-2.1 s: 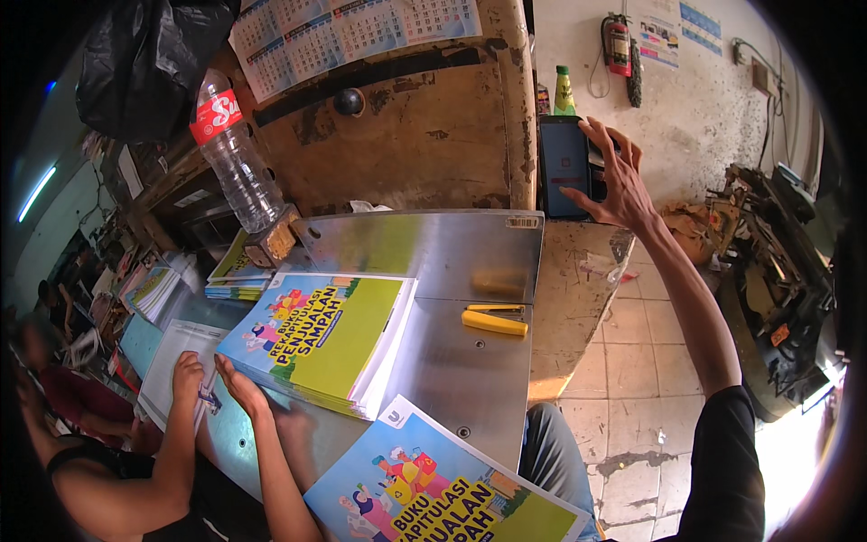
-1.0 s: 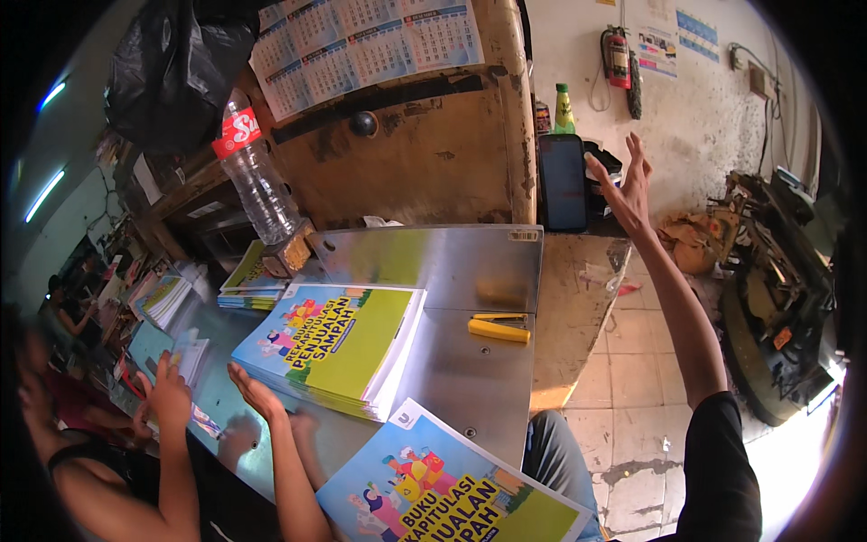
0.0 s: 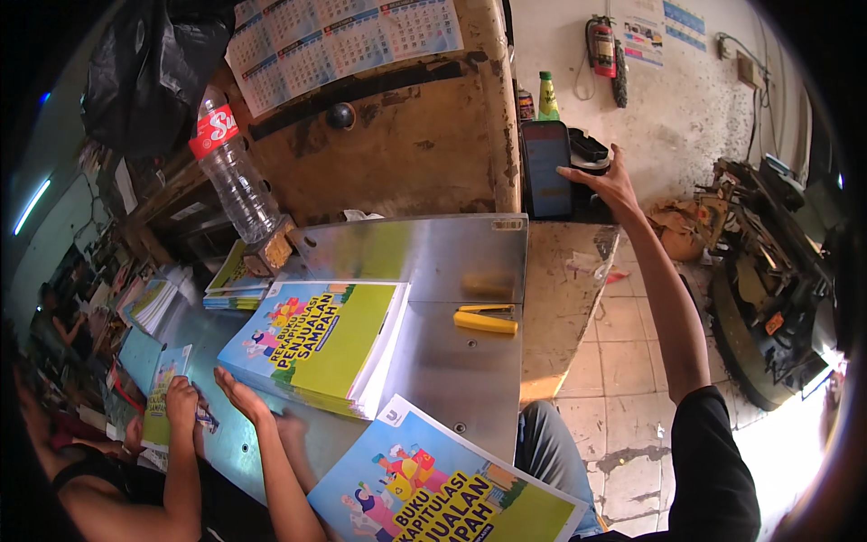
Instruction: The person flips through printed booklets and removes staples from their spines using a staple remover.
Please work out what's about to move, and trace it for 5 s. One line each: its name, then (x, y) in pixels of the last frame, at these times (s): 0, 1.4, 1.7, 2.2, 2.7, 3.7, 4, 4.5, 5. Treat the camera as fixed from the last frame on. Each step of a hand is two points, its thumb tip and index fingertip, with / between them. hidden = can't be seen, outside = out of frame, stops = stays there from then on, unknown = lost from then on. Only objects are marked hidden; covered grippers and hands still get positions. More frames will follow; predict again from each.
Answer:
left hand: (221, 371)/(215, 367) (226, 371)/(201, 387) (224, 367)/(212, 380) (220, 367)/(210, 373) (222, 367)/(219, 368) (223, 363)/(217, 362) stops
right hand: (564, 171)/(609, 145) (575, 157)/(614, 148) (578, 156)/(617, 146) (565, 160)/(612, 146) (566, 163)/(614, 145) (562, 165)/(615, 142) (557, 179)/(614, 139) (557, 171)/(617, 139) (558, 168)/(618, 139)

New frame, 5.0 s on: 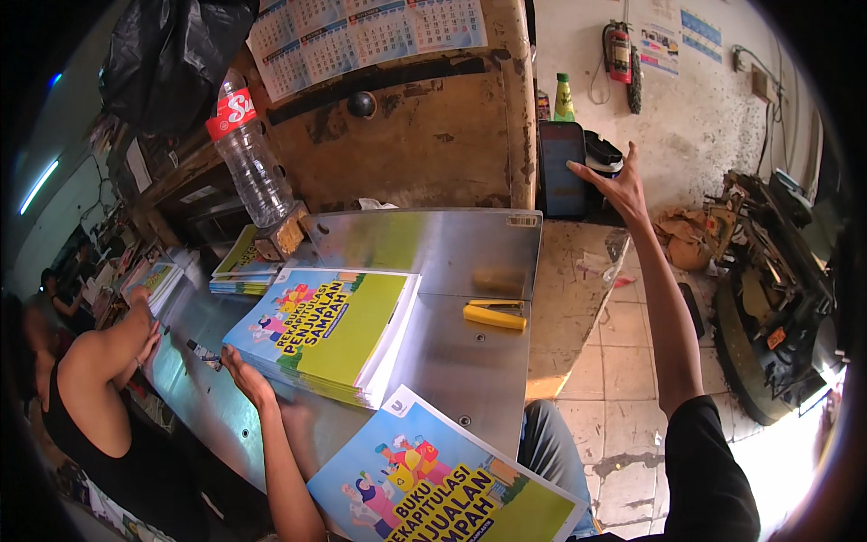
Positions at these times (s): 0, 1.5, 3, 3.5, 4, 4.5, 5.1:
left hand: (226, 348)/(224, 343) (224, 352)/(220, 352) outside/(379, 515) outside/(407, 518) outside/(417, 526) outside/(423, 540) outside
right hand: (573, 169)/(632, 144) (607, 145)/(650, 133) outside outside/(408, 539) outside/(409, 537) outside/(402, 517) outside/(403, 507)

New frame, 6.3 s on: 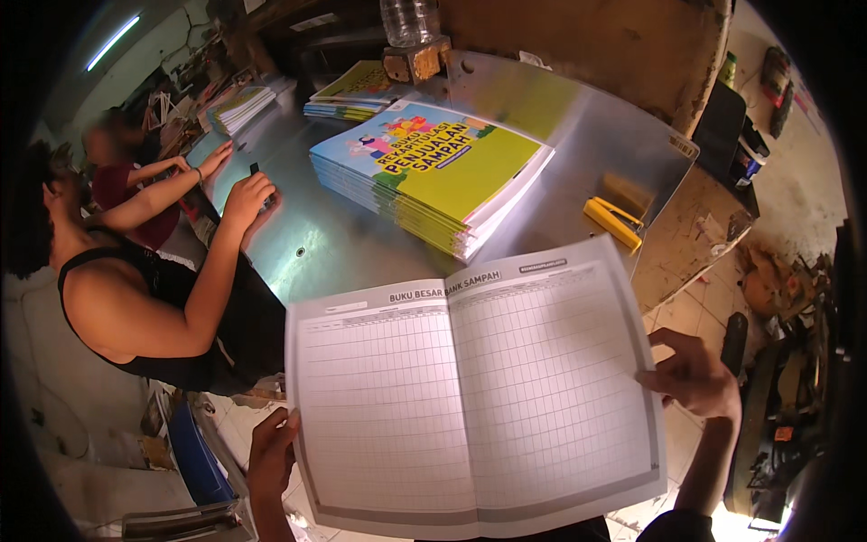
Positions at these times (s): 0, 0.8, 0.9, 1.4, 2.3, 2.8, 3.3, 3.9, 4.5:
blue and green printed booklet: (463, 400) (463, 392) (461, 395) (483, 394) (446, 438) (464, 405) (459, 398) (466, 408) (467, 411)
yellow stapler: (614, 222) (614, 222) (614, 222) (614, 222) (614, 222) (614, 222) (614, 222) (614, 218) (495, 372)
left hand: (294, 414)/(304, 419) (299, 426)/(295, 412) (304, 432)/(287, 406) (313, 457)/(312, 385) (303, 527)/(369, 397) (299, 441)/(293, 429) (341, 411)/(321, 379) (479, 438)/(470, 385) (500, 438)/(500, 393)
right hand: (647, 379)/(647, 350) (586, 369)/(609, 305) (515, 440)/(507, 362) outside/(371, 374) outside/(311, 477) (631, 365)/(634, 326) (627, 385)/(648, 354) (612, 225)/(619, 197) (516, 379)/(496, 358)

